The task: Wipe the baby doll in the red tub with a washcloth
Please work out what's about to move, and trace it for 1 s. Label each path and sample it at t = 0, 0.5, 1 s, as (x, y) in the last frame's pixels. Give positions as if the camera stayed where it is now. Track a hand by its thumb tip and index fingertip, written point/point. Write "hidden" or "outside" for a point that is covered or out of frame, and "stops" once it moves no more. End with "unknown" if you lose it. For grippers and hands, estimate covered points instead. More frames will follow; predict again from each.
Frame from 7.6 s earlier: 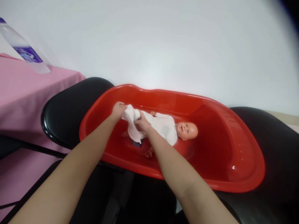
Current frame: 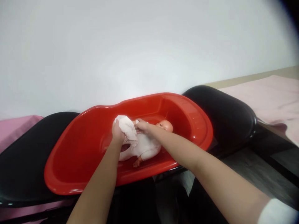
white washcloth: (127, 129) (129, 135) (130, 136)
left hand: (118, 119)/(121, 118) (132, 129)/(123, 122) (128, 126)/(128, 127)

